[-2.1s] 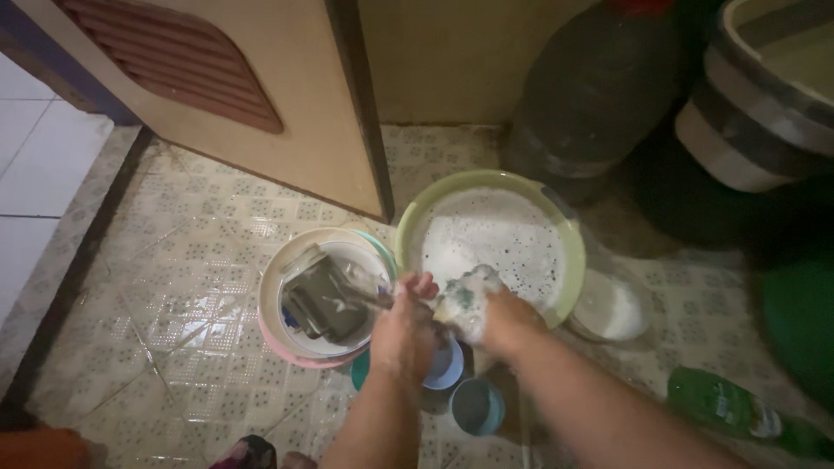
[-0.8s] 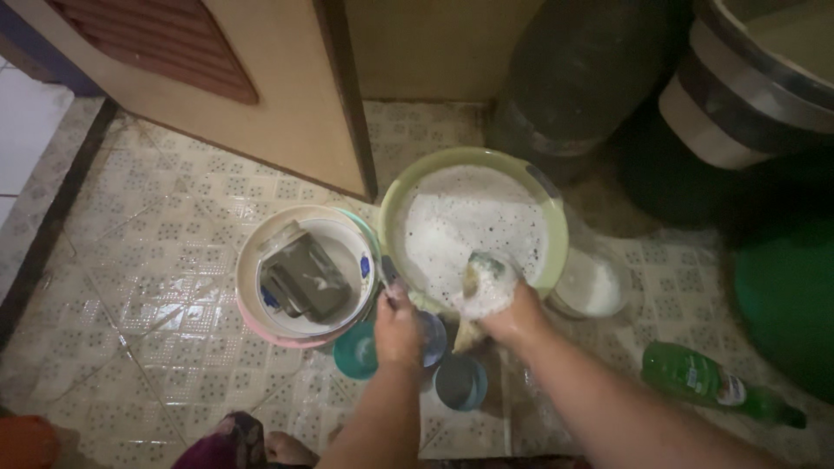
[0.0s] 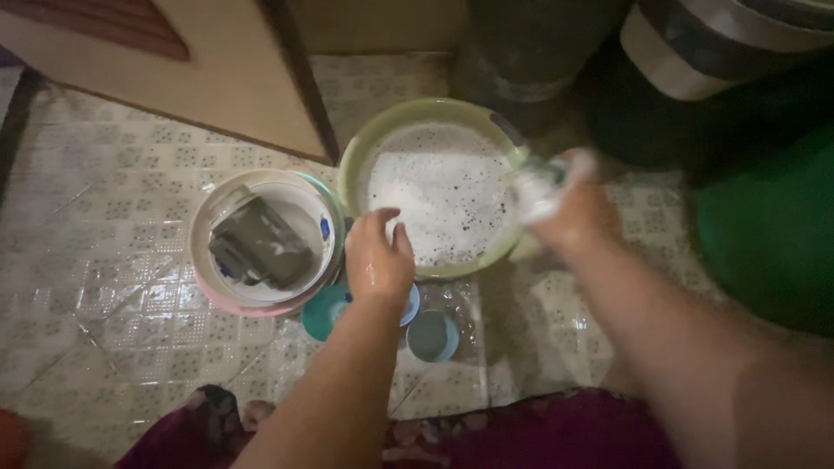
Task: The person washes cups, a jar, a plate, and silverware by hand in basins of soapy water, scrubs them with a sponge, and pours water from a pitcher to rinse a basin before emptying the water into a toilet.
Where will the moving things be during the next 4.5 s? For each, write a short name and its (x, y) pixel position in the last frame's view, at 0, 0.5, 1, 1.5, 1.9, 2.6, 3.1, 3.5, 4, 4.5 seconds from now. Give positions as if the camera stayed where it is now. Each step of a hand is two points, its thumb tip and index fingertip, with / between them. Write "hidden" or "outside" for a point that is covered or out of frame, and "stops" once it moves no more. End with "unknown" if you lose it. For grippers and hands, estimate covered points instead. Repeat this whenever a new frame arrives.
light green plastic basin: (434, 189) (434, 189) (434, 189) (426, 200) (426, 202) (442, 172) (460, 162) (589, 101) outside outside
soapy green and yellow sponge: (537, 193) (601, 180) (562, 197) (567, 206) (567, 206) hidden hidden hidden hidden hidden
dark-handled utensil: (368, 275) (367, 295) (367, 295) (367, 295) hidden hidden hidden hidden hidden hidden
left hand: (401, 226)/(394, 212) (355, 101)/(355, 78) (300, 73)/(298, 76) (350, 169)/(341, 175) (355, 169)/(346, 174) (349, 116)/(339, 138) (349, 112)/(343, 128) outside outside outside
right hand: (512, 199)/(566, 165) (601, 209)/(627, 172) (574, 207)/(591, 183) (518, 204)/(519, 200) (512, 193)/(518, 191) (535, 155)/(535, 154) (571, 138)/(566, 145) (781, 88)/(753, 88) outside outside

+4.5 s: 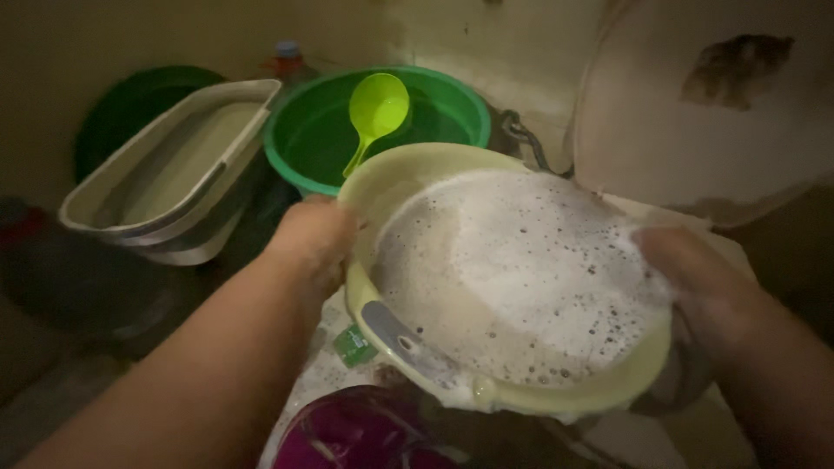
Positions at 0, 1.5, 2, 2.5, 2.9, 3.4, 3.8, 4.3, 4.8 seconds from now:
light green plastic basin: (506, 280) (565, 265) (563, 261) (558, 264) (567, 258) (578, 251) (596, 246) (617, 236) (664, 166)
left hand: (353, 216)/(357, 209) (454, 202)/(443, 194) (453, 201)/(447, 192) (443, 200)/(440, 193) (490, 166)/(487, 168) (517, 164)/(515, 155) (580, 140)/(551, 124) (633, 153)/(608, 115) (659, 140)/(669, 112)
right hand: (621, 246)/(617, 243) (575, 305)/(569, 300) (585, 317)/(585, 319) (664, 245)/(690, 233) (638, 258)/(619, 268) (634, 268)/(619, 277) (631, 272)/(619, 279) (622, 280)/(611, 285) (605, 247)/(595, 249)

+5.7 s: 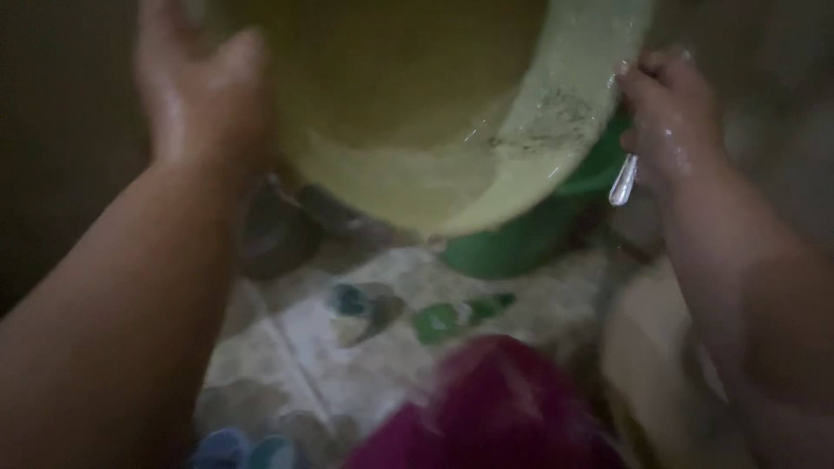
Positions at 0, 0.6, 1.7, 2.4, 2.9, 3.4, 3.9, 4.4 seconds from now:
light green plastic basin: (424, 78) (178, 324) (234, 359) (234, 359) (234, 359) (234, 359) (234, 359) (252, 356)
soapy green and yellow sponge: (352, 305) (352, 305) (352, 305) (355, 324) (381, 346) (239, 318) (246, 383) (268, 415)
metal spoon: (628, 167) (287, 230) (248, 312) (246, 354) (248, 367) (247, 344) (185, 385) (186, 365)
left hand: (248, 52)/outside (93, 394)/(86, 398) (235, 366)/(204, 371) (250, 366)/(265, 364) (250, 378)/(263, 375) (257, 363)/(262, 361) (199, 390)/(208, 398) (182, 375)/(185, 390)
right hand: (626, 73)/(630, 73) (271, 254)/(269, 237) (226, 336)/(243, 316) (342, 366)/(347, 329) (362, 340)/(372, 321) (237, 330)/(237, 301) (239, 381)/(241, 365) (251, 416)/(264, 400)

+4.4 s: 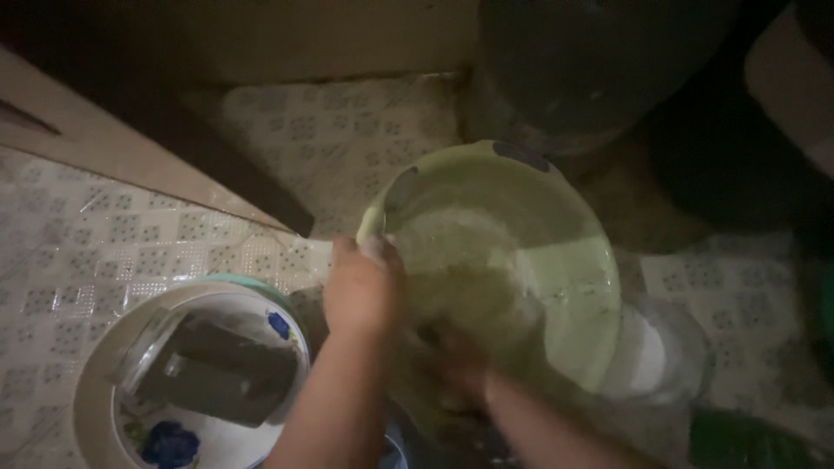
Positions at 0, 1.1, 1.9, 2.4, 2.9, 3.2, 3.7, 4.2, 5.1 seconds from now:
light green plastic basin: (489, 287) (497, 283) (530, 289) (517, 296) (500, 294) (506, 293) (519, 278) (492, 285) (486, 304)
soapy green and yellow sponge: (437, 349) (491, 321) (422, 270) (418, 341) (527, 297) (451, 189) (447, 215) (520, 193) (659, 352)
metal spoon: (386, 224) (396, 197) (348, 214) (323, 241) (312, 216) (361, 194) (431, 208) (352, 210) (492, 247)
left hand: (379, 241)/(364, 257) (397, 224)/(411, 250) (389, 239)/(387, 261) (359, 253)/(359, 269) (337, 243)/(360, 253) (385, 230)/(377, 232) (436, 243)/(420, 241) (372, 237)/(379, 253) (477, 280)/(469, 287)
right hand: (420, 341)/(433, 316) (526, 306)/(528, 285) (437, 279)/(432, 247) (449, 341)/(437, 307) (492, 342)/(496, 314) (462, 230)/(462, 194) (459, 288)/(454, 247) (529, 206)/(534, 181) (709, 305)/(701, 312)

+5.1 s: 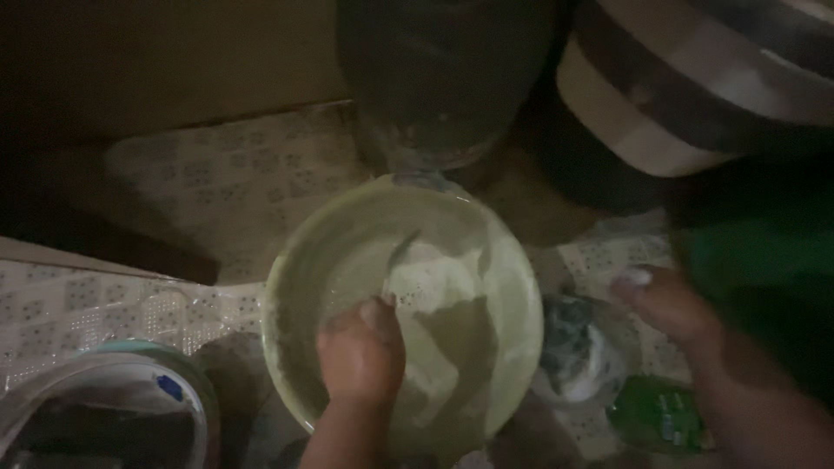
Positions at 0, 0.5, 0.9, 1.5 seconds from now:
soapy green and yellow sponge: (571, 345) (571, 345) (601, 256) (468, 180)
metal spoon: (392, 271) (369, 358) (397, 367) (378, 331)
clear plastic pitcher: (582, 352) (587, 275) (586, 258) (425, 202)
left hand: (379, 307)/(376, 314) (354, 383)/(347, 384) (369, 389)/(364, 394) (342, 358)/(342, 355)
right hand: (605, 295)/(603, 301) (617, 307)/(612, 308) (621, 295)/(613, 301) (539, 225)/(541, 246)

